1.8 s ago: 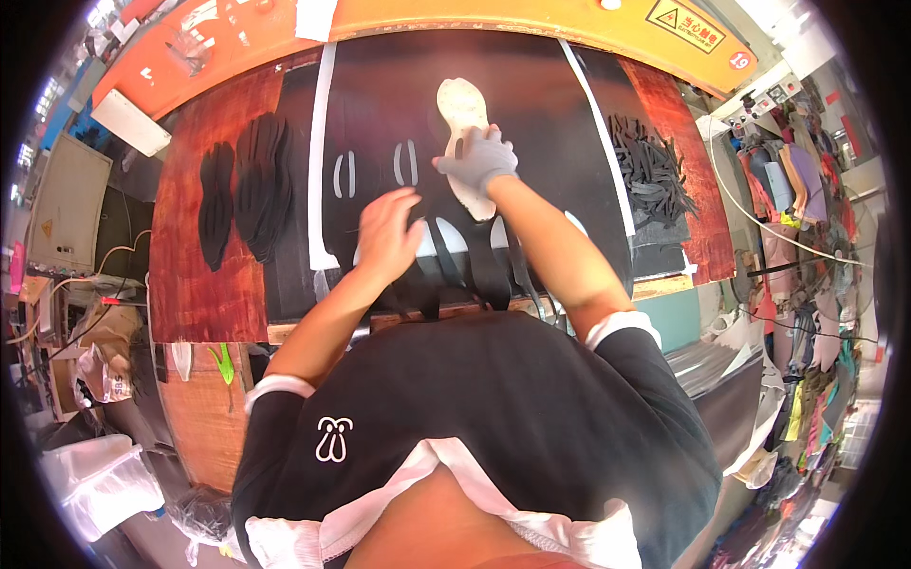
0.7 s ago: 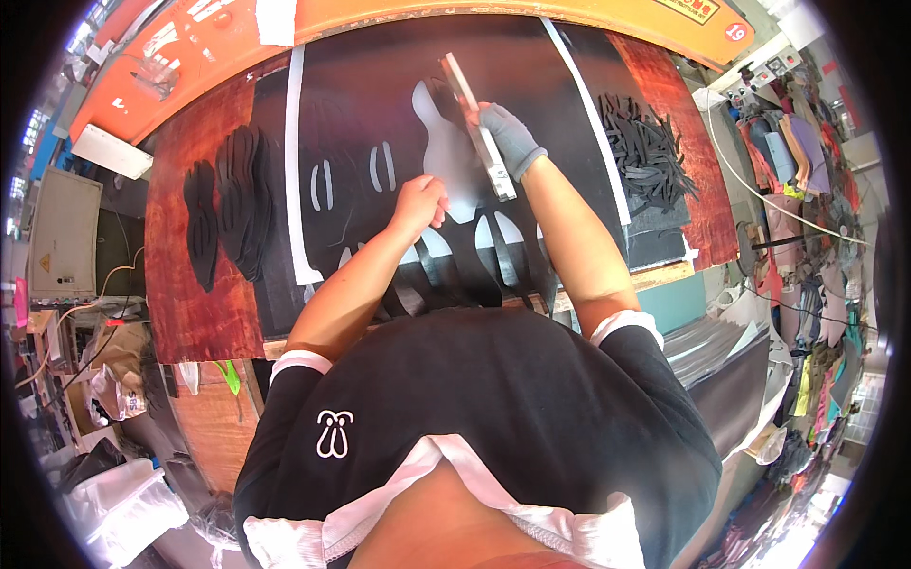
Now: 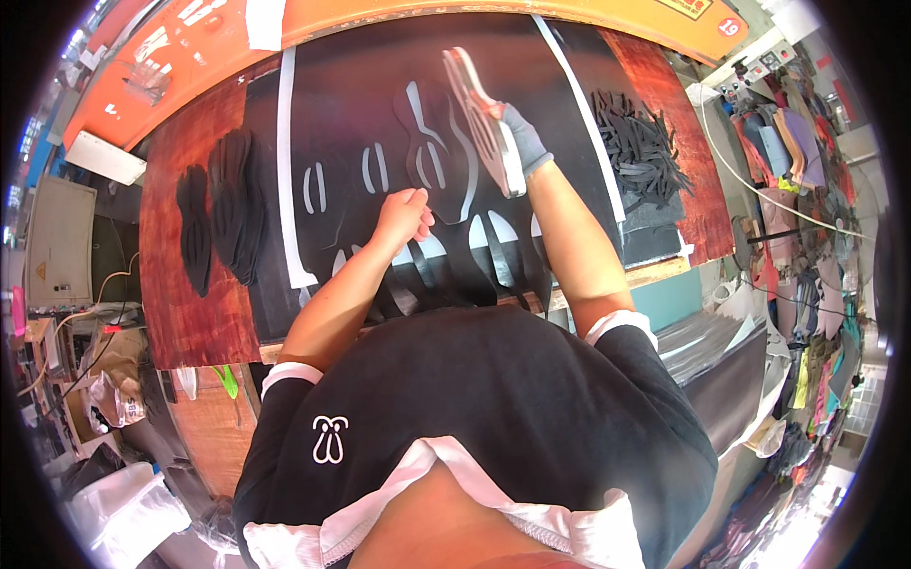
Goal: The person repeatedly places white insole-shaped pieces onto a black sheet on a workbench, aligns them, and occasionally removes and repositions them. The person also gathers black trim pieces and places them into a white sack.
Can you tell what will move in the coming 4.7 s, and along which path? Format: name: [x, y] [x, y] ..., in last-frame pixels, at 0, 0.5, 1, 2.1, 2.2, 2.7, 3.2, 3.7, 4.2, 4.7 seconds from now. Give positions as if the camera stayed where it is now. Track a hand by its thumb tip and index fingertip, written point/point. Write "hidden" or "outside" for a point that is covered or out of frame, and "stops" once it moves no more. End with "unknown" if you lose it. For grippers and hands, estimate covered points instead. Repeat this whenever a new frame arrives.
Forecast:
white sole-shaped cutting die: [485, 124] [494, 134] [498, 139] [498, 145] [498, 145] [498, 143] [490, 131] stops
large black sheet: [438, 164] [438, 164] [438, 164] [438, 164] [438, 164] [438, 164] [435, 167] [440, 167] [449, 191] [477, 202]
red wooden sliding board: [434, 178] [434, 178] [434, 178] [434, 178] [434, 178] [434, 178] [430, 177] [437, 176] [447, 210] [492, 208]
left hand: [425, 187]/[428, 209] [425, 186]/[429, 208] [445, 115]/[434, 112] [467, 72]/[458, 58] [468, 73]/[461, 58] [471, 73]/[456, 57] [320, 310]/[305, 293] [321, 310]/[320, 319] [316, 293]/[311, 306] [318, 238]/[312, 245]
right hand: [490, 109]/[470, 96] [477, 153]/[498, 120] [514, 218]/[543, 167] [506, 209]/[537, 174] [505, 211]/[536, 176] [509, 208]/[537, 171] [614, 253]/[622, 247] [613, 254]/[621, 247] [605, 227]/[617, 218] [610, 166]/[609, 165]

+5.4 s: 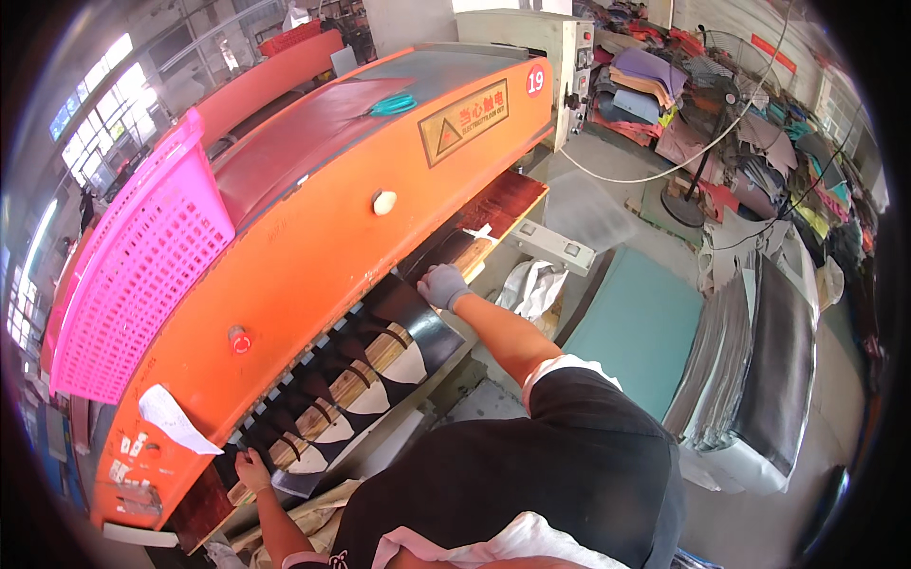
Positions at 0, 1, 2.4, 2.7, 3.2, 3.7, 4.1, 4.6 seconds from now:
white sole-shaped cutting die: [316, 326] [316, 326] [326, 295] [338, 279] [354, 291] stops
large black sheet: [349, 356] [267, 361] [284, 358] [284, 358] [284, 358] [283, 357] [289, 362] [290, 364]
red wooden sliding board: [367, 363] [277, 369] [309, 364] [309, 364] [309, 364] [309, 364] [305, 366] [313, 366]
left hand: [249, 447]/[251, 460] [244, 495]/[243, 503] [302, 335]/[316, 344] [306, 348]/[315, 364] [303, 342]/[312, 361] [308, 382]/[307, 391] [315, 504]/[313, 494] [306, 479]/[301, 482]
right hand: [418, 282]/[428, 287] [401, 300]/[413, 298] [290, 281]/[289, 281] [305, 258]/[302, 262] [328, 304]/[332, 276] [430, 319]/[436, 303] [450, 317]/[454, 315] [442, 312]/[451, 314]

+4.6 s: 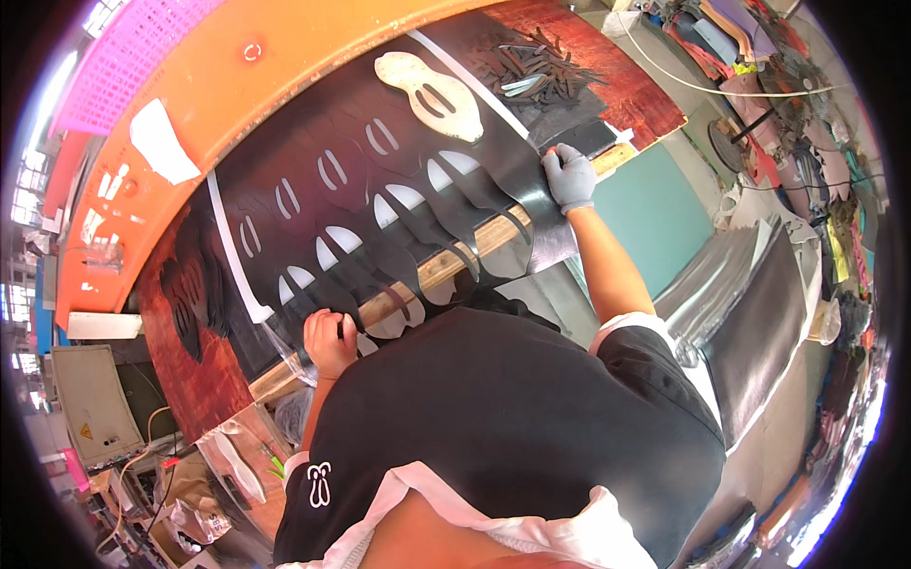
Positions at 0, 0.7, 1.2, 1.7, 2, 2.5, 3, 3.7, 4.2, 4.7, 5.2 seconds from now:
white sole-shaped cutting die: [430, 95] [430, 95] [430, 95] [430, 95] [430, 95] [430, 95] [433, 109] [458, 82] [488, 71] [474, 71] [449, 56]
large black sheet: [349, 171] [386, 200] [408, 203] [395, 196] [371, 186] [348, 181] stops
red wooden sliding board: [367, 178] [410, 211] [432, 202] [419, 206] [405, 198] [360, 188] [369, 181] [394, 200] stops
black slotted sole cutout: hidden hidden hidden hidden hidden hidden hidden [449, 77] [497, 64] [473, 60] hidden
left hand: [346, 314]/[340, 318] [329, 276]/[324, 287] [324, 267]/[320, 276] [334, 270]/[329, 280] [336, 316]/[330, 324] [331, 317]/[327, 329] [343, 332]/[340, 343] [329, 311]/[302, 293] [474, 92]/[446, 92] [508, 46]/[444, 77] [460, 31]/[452, 59]
right hand: [547, 152]/[552, 157] [536, 38]/[523, 46] [512, 138]/[518, 140] [530, 146]/[534, 150] [549, 179]/[555, 183] [527, 147]/[539, 135] [420, 137]/[433, 96] [455, 57]/[438, 59] [474, 73]/[475, 28] [498, 51]/[470, 48] [488, 44]/[478, 56]

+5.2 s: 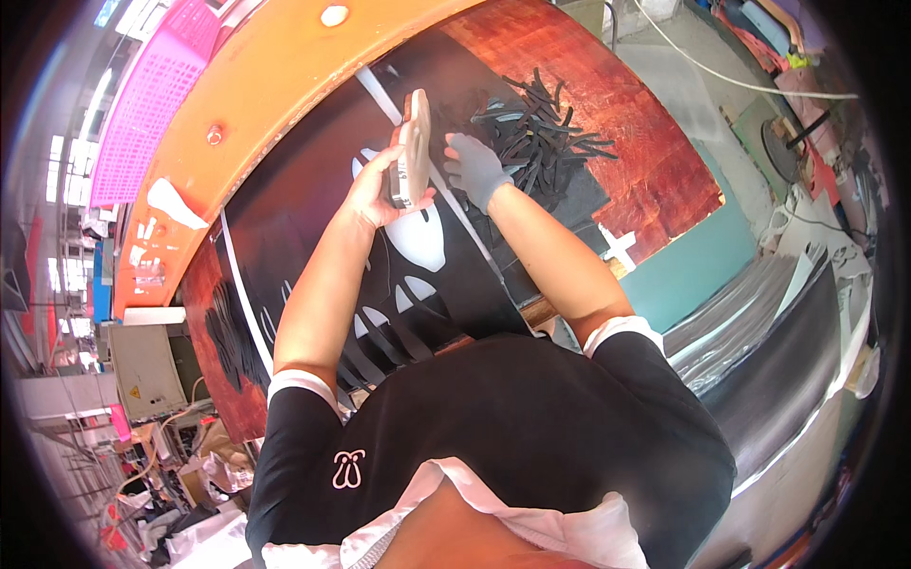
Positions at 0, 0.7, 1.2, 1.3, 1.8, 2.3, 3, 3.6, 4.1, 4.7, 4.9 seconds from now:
white sole-shaped cutting die: [413, 151] [408, 149] [451, 151] [461, 152] [473, 171] [481, 200] [476, 200] [476, 200] [463, 217] [500, 205] [504, 220]
large black sheet: [349, 249] [349, 249] [349, 249] [349, 249] [349, 249] [349, 249] [349, 249] [349, 249] [350, 266] stops
black slotted sole cutout: hidden hidden [421, 151] [423, 158] [346, 293] [345, 319] [291, 334] [333, 273] [317, 294] stops
left hand: [404, 145]/[416, 153] [378, 152]/[408, 142] [456, 164]/[441, 164] [451, 180]/[443, 178] [349, 308]/[354, 308] [359, 319]/[362, 309] [314, 316]/[323, 301] [386, 307]/[397, 301] [371, 293]/[391, 290] [380, 302]/[397, 301] [373, 304]/[391, 302]
right hand: [451, 134]/[450, 137] [455, 134]/[447, 138] [440, 126]/[430, 133] [454, 130]/[438, 136] [466, 175]/[453, 154] [468, 228]/[477, 182] [339, 297]/[333, 279] [400, 260]/[380, 252] [416, 245]/[412, 194] [476, 214]/[483, 177] [493, 232]/[492, 187]

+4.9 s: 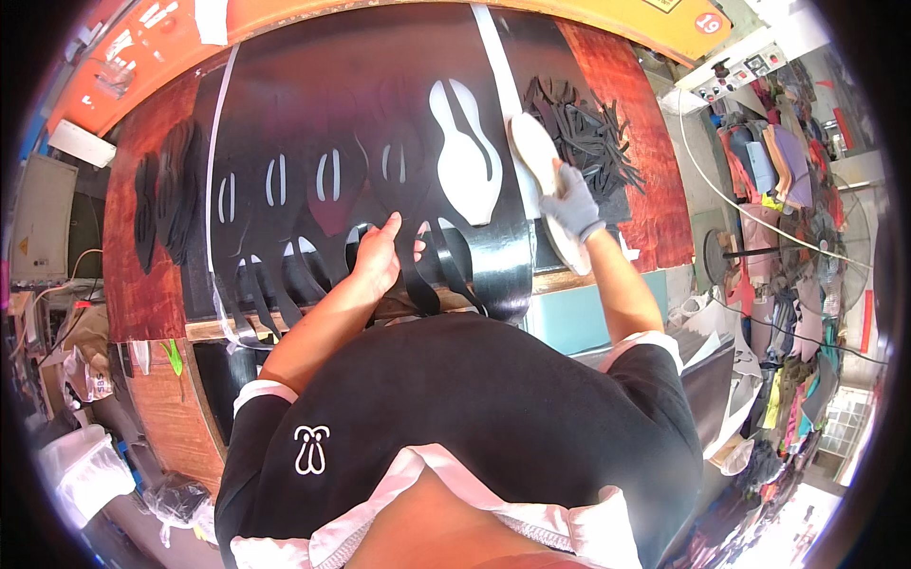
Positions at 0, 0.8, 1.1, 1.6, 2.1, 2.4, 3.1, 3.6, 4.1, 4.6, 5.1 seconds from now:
white sole-shaped cutting die: [549, 191] [501, 176] stops
black slotted sole cutout: [394, 159] [394, 159] [400, 158] [415, 92] [455, 48] outside [420, 49] [401, 77] [493, 20] hidden hidden
black slotted sole cutout: [394, 159] [394, 159] [417, 164] [413, 94] [447, 44] outside [405, 45] [385, 75] [489, 18] hidden hidden
left hand: [395, 213]/[412, 218] [388, 206]/[407, 212] [389, 193]/[410, 192] [377, 195]/[371, 168] [406, 168]/[391, 129] [408, 171]/[392, 136] [418, 84]/[398, 98] [402, 98]/[393, 106] [378, 178]/[376, 178] [331, 254]/[339, 249] [321, 244]/[321, 259]
right hand: [543, 196]/[555, 159] [418, 236]/[399, 193] [416, 204]/[408, 172] [443, 70]/[441, 76] [493, 8]/[489, 19] outside [447, 19]/[431, 23] [428, 54]/[414, 58] outside [376, 115]/[368, 103] [353, 235]/[338, 210]

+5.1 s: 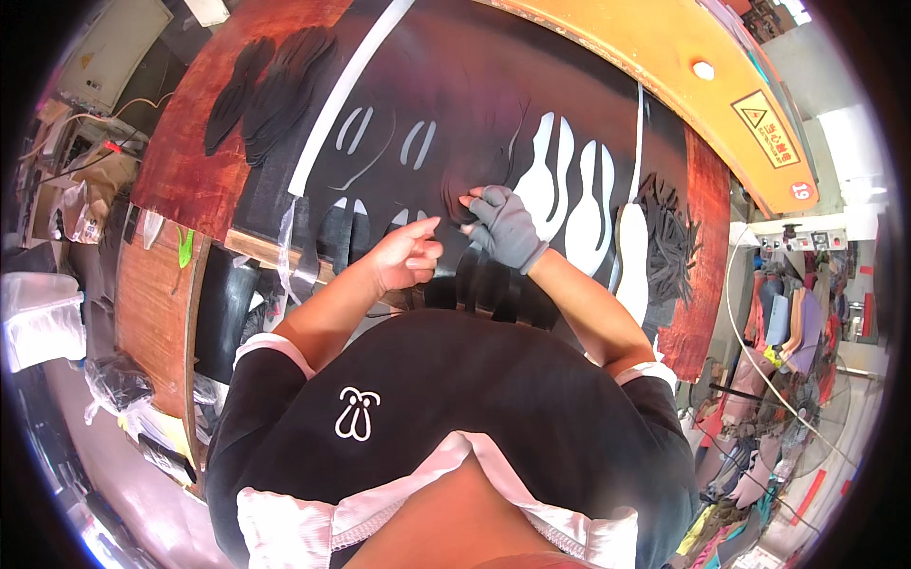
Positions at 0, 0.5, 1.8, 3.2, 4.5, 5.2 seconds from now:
black slotted sole cutout: [480, 164] [533, 113] outside hidden hidden hidden
black slotted sole cutout: [417, 141] [417, 141] [417, 141] [411, 167] [466, 87] [519, 21]
left hand: [435, 219]/[428, 233] [440, 225]/[436, 218] [414, 202]/[409, 192] [397, 232]/[410, 232] [400, 175]/[390, 147] [416, 149]/[406, 139]
right hand: [466, 227]/[466, 198] [564, 105]/[552, 111] [604, 21]/[606, 12] [419, 185]/[419, 172] [510, 55]/[496, 59] outside

